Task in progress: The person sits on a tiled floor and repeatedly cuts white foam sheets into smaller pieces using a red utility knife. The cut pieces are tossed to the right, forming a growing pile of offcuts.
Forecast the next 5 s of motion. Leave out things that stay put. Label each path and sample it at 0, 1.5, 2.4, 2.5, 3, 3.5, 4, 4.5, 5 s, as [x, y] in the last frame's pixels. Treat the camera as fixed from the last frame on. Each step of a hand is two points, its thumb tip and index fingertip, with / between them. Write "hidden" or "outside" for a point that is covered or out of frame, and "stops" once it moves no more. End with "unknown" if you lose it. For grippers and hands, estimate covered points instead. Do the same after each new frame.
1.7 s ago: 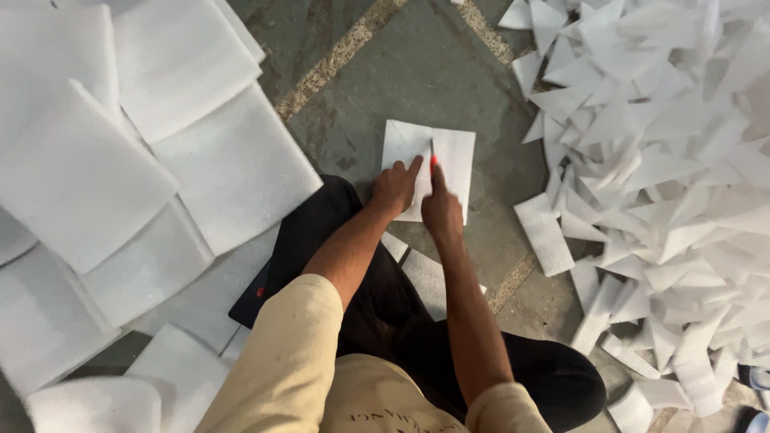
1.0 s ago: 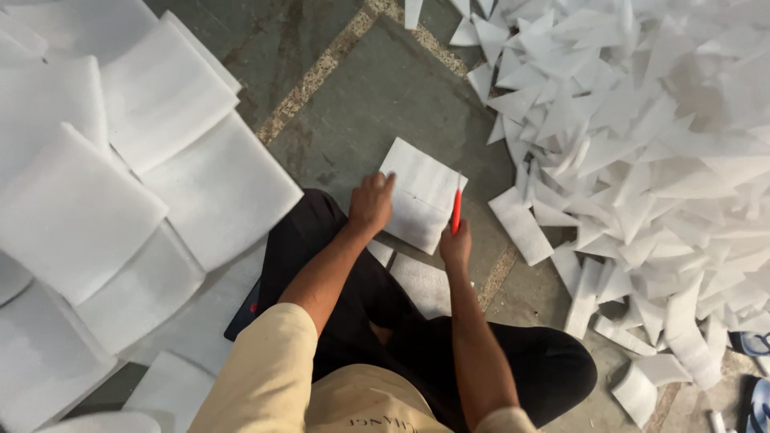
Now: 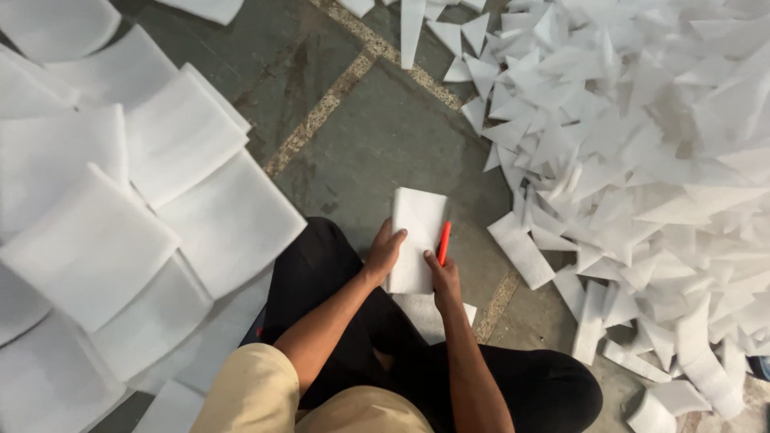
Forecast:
red utility knife: [444, 241] [448, 298] [514, 343] [519, 335] [500, 308] [483, 286] [444, 278] [396, 184] [399, 180]
white square foam sheet: [416, 241] [416, 341] hidden hidden hidden hidden hidden hidden hidden
white square foam sheet: [180, 137] [180, 137] [180, 137] [180, 137] [183, 136] [329, 140] [392, 215] [398, 215] [403, 211]
left hand: [404, 231]/[405, 217] [414, 346]/[422, 293] [584, 305]/[632, 273] [470, 263]/[484, 218] [205, 197]/[170, 145] [305, 196]/[318, 165] [377, 248]/[375, 206] [376, 235]/[379, 195] [380, 223]/[385, 190]
right hand: [426, 250]/[425, 250] [439, 311]/[445, 309] [516, 337]/[499, 324] [518, 329]/[501, 317] [490, 304]/[478, 299] [461, 298]/[470, 287] [436, 298]/[453, 276] [399, 212]/[401, 184] [402, 205]/[403, 179]

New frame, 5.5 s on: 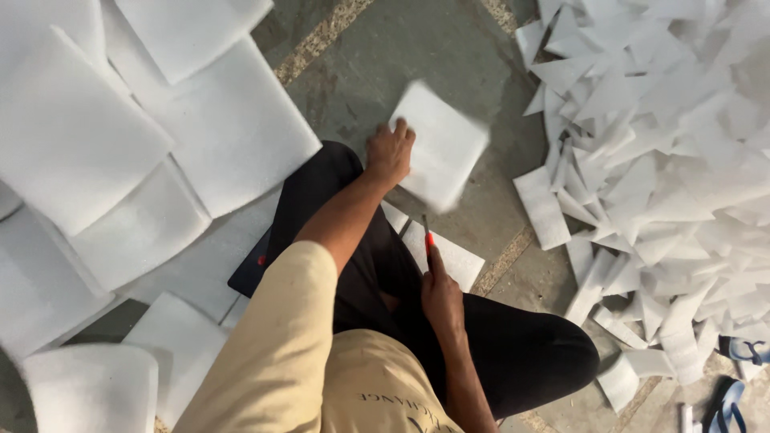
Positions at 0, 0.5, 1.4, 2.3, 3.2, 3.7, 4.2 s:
red utility knife: [430, 243] [432, 163] [421, 245] [433, 132] [439, 217] [437, 145] [435, 143]
left hand: [405, 167]/[409, 133] [402, 163]/[413, 122] [403, 184]/[416, 125] [400, 176]/[409, 134] [408, 174]/[401, 152] [404, 163]/[416, 128] [407, 154]/[419, 127]
right hand: [429, 274]/[435, 242] [428, 192]/[440, 164] [417, 274]/[427, 242] [432, 161]/[439, 129] [435, 250]/[448, 218] [434, 179]/[444, 145] [433, 176]/[439, 142]

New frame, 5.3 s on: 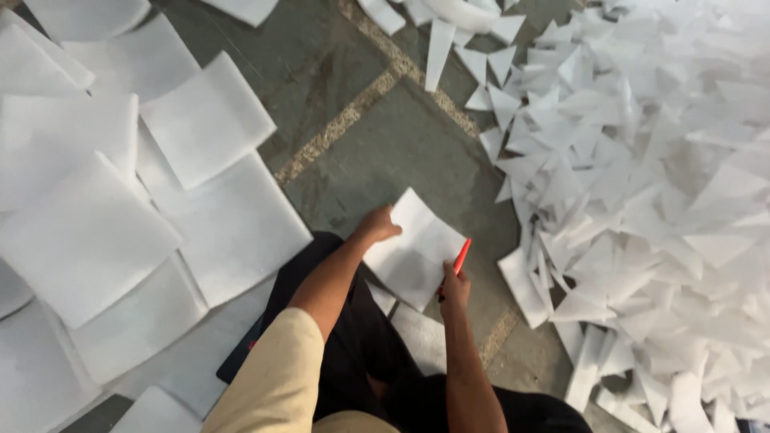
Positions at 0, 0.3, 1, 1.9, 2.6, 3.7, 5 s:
red utility knife: [461, 257] [450, 244] [432, 311] [433, 317] [435, 324] [496, 324] [483, 310]
white square foam sheet: [414, 248] [420, 238] [401, 297] [403, 312] [406, 367] hidden hidden
white square foam sheet: [87, 238] [87, 238] [87, 238] [87, 238] [87, 238] [87, 238] [348, 202]
left hand: [401, 230]/[390, 204] [429, 240]/[417, 218] [392, 263]/[392, 250] [399, 327]/[391, 292] [404, 397]/[420, 321] [268, 290]/[251, 237] [381, 272]/[391, 249]
right hand: [446, 261]/[442, 266] [433, 250]/[428, 248] [408, 320]/[413, 316] [411, 329]/[430, 317] [432, 333]/[435, 322] [495, 320]/[473, 314] [455, 293]/[454, 291]

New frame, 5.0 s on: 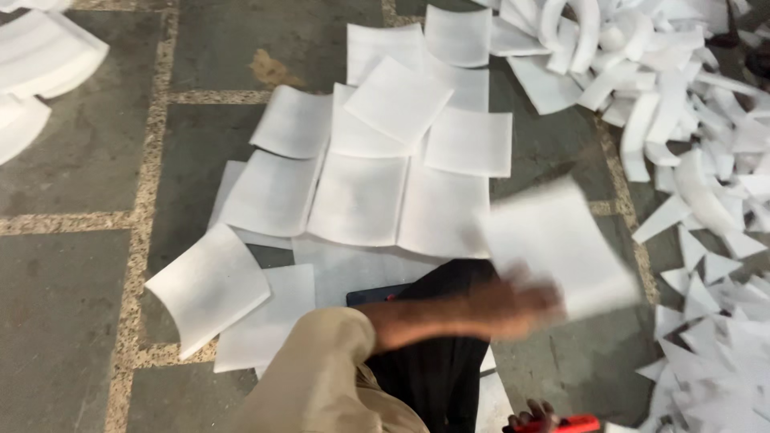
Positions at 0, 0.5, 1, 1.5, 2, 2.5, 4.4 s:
red utility knife: [568, 425] outside outside outside [524, 365] [549, 292] [538, 402]
white square foam sheet: [557, 250] [548, 379] [535, 338] [526, 308] [530, 313] [527, 316] hidden
left hand: [529, 317]/[552, 306] [556, 390]/[564, 350] unknown

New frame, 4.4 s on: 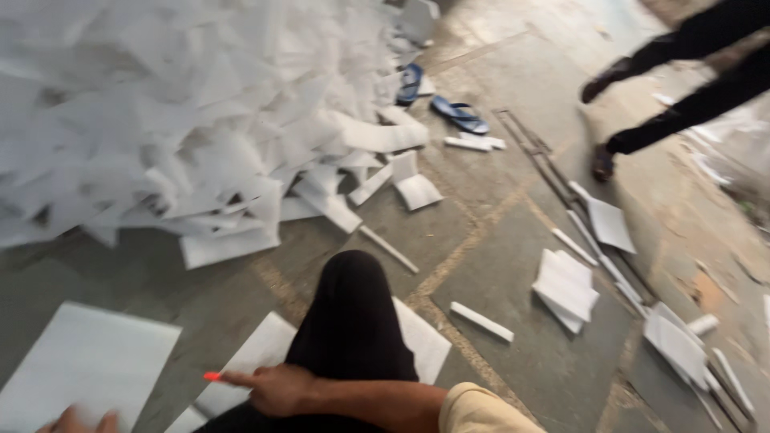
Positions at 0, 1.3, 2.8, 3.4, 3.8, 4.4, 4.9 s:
red utility knife: [217, 376] [25, 406] [72, 410] [121, 423] outside [50, 420] [41, 420]
white square foam sheet: hidden [91, 408] [85, 404] [82, 406] [80, 404] [75, 417] [75, 412]
right hand: [253, 398]/[217, 375] [85, 406]/[32, 397] [123, 411]/[76, 399] [168, 425]/[127, 413] outside/[205, 429] [105, 419]/[57, 410] [91, 420]/[43, 414]

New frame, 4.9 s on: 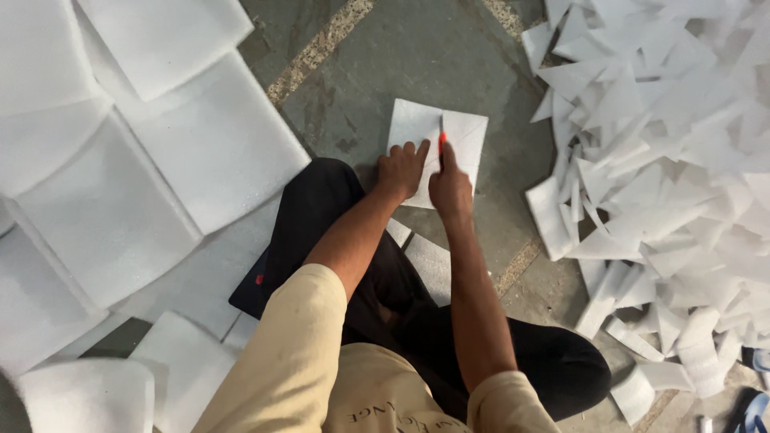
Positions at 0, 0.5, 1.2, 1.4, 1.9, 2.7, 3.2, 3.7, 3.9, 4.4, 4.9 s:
red utility knife: [443, 142] [445, 250] [492, 217] [494, 211] [483, 212] [457, 261] [534, 258] [461, 251] [508, 267] [512, 270] [514, 254]
white square foam sheet: [436, 155] [433, 162] [443, 197] [458, 200] [453, 195] [433, 265] [418, 202] [428, 302] [416, 311] hidden hidden
left hand: [413, 171]/[425, 139] [408, 184]/[428, 158] [428, 180]/[414, 151] [456, 186]/[439, 158] [455, 194]/[449, 175] [430, 275]/[439, 233] [426, 223]/[413, 187] [421, 336]/[453, 264] [417, 322]/[459, 269] [683, 311]/outside [242, 80]/[187, 13]
right hand: [442, 173]/[446, 141] [439, 276]/[452, 259] [474, 220]/[470, 223] [473, 218]/[468, 218] [463, 217]/[459, 208] [434, 273]/[458, 247] [488, 256]/[499, 263] [457, 267]/[461, 252] [499, 273]/[488, 258] [517, 269]/[497, 253] [513, 253]/[494, 244]

